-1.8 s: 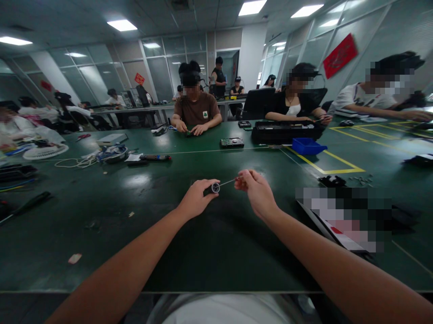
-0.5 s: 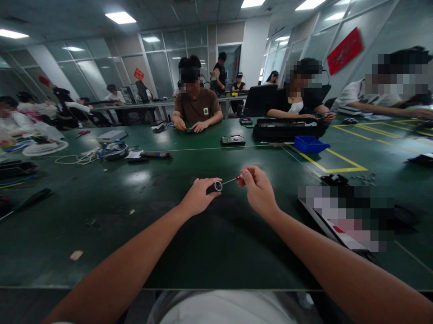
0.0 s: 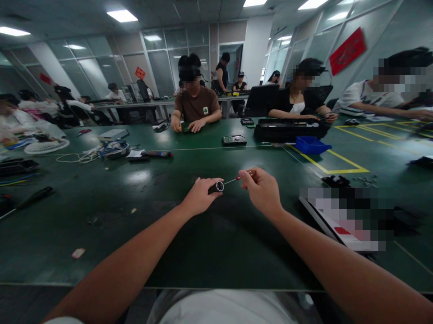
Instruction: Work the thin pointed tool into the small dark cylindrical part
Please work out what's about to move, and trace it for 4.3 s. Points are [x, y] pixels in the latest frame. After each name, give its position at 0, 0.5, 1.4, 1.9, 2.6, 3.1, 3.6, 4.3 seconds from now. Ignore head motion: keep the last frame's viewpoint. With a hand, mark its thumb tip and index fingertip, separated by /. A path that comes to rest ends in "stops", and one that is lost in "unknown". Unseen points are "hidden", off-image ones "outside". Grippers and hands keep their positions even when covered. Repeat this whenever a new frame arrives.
small dark cylindrical part with silver ring: [217, 186] [216, 185] [214, 185] [216, 186] [216, 185] [216, 186] [213, 184] [225, 206]
left hand: [221, 193]/[224, 181] [220, 191]/[222, 179] [219, 191]/[221, 179] [218, 192]/[223, 180] [218, 190]/[223, 179] [218, 192]/[222, 180] [217, 189]/[219, 178] [230, 207]/[232, 202]
right hand: [240, 171]/[241, 178] [245, 173]/[239, 176] [243, 171]/[241, 172] [249, 167]/[245, 172] [244, 171]/[240, 174] [247, 170]/[243, 173] [250, 169]/[246, 171] [251, 168]/[246, 171]

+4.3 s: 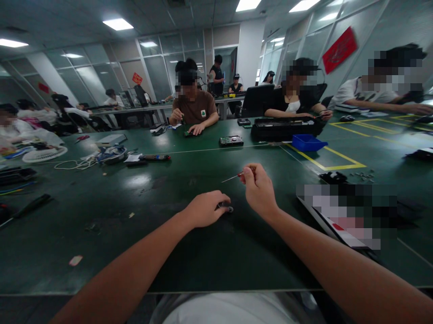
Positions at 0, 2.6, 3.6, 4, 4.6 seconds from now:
small dark cylindrical part with silver ring: [223, 206] hidden [91, 188] [93, 188] [96, 188]

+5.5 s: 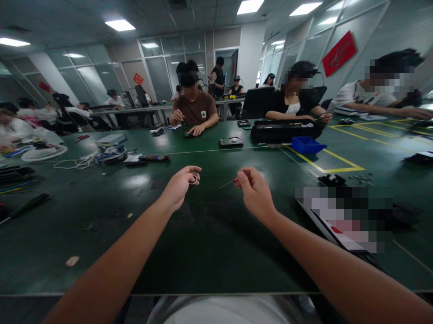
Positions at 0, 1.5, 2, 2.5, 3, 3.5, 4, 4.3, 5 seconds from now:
small dark cylindrical part with silver ring: [194, 179] [208, 190] stops
left hand: [195, 181]/[201, 172] [212, 196]/[214, 185] stops
right hand: [239, 172]/[236, 176] [231, 178]/[230, 182] [234, 178]/[227, 179] [237, 171]/[234, 177] [238, 172]/[235, 177] [235, 174]/[233, 177] [234, 174]/[232, 177] [230, 177]/[231, 182] [234, 176]/[227, 177]

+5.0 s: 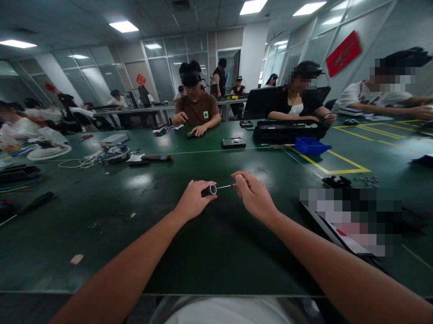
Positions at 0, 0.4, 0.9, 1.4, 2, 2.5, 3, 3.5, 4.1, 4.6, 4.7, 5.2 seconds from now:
small dark cylindrical part with silver ring: [210, 190] [210, 188] [211, 189] [211, 188] [210, 189] [211, 189] [211, 189] [211, 190] [210, 190] [199, 180] [199, 181] [200, 186]
left hand: [216, 196]/[217, 185] [216, 194]/[217, 184] [217, 195]/[218, 184] [216, 194]/[217, 183] [216, 195]/[217, 184] [217, 194]/[217, 183] [216, 195]/[217, 183] [216, 196]/[216, 185] [216, 196]/[216, 185] [207, 179]/[207, 177] [210, 181]/[207, 182] [215, 194]/[217, 189]

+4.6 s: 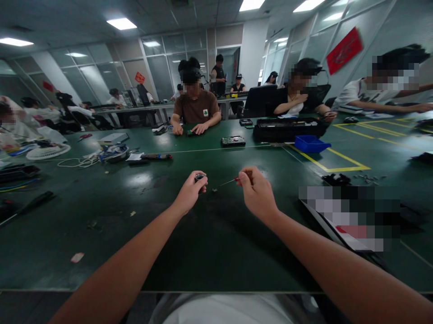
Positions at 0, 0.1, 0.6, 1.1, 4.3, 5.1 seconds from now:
small dark cylindrical part with silver ring: [199, 178] [199, 180] [200, 185] [202, 189] hidden [30, 217]
left hand: [207, 178]/[206, 176] [209, 179]/[207, 181] [215, 193]/[217, 187] [211, 188]/[212, 191] unknown

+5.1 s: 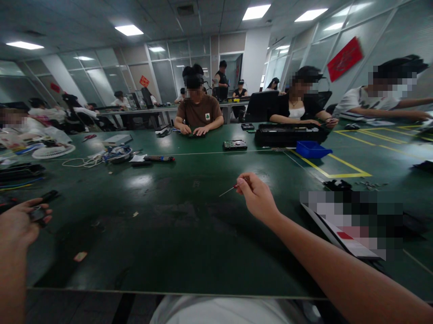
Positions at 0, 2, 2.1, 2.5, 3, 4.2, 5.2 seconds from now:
small dark cylindrical part with silver ring: [37, 214] hidden [55, 202] [149, 175] [213, 185] [215, 191] [215, 190]
thin red-handled screwdriver: [235, 186] [235, 187] [235, 187] [239, 184] [242, 181] [235, 187] [240, 183]
right hand: [239, 179]/[237, 183] [238, 179]/[236, 183] [239, 179]/[237, 183] [243, 175]/[241, 179] [248, 173]/[245, 176] [239, 183]/[237, 184] [246, 172]/[243, 179]

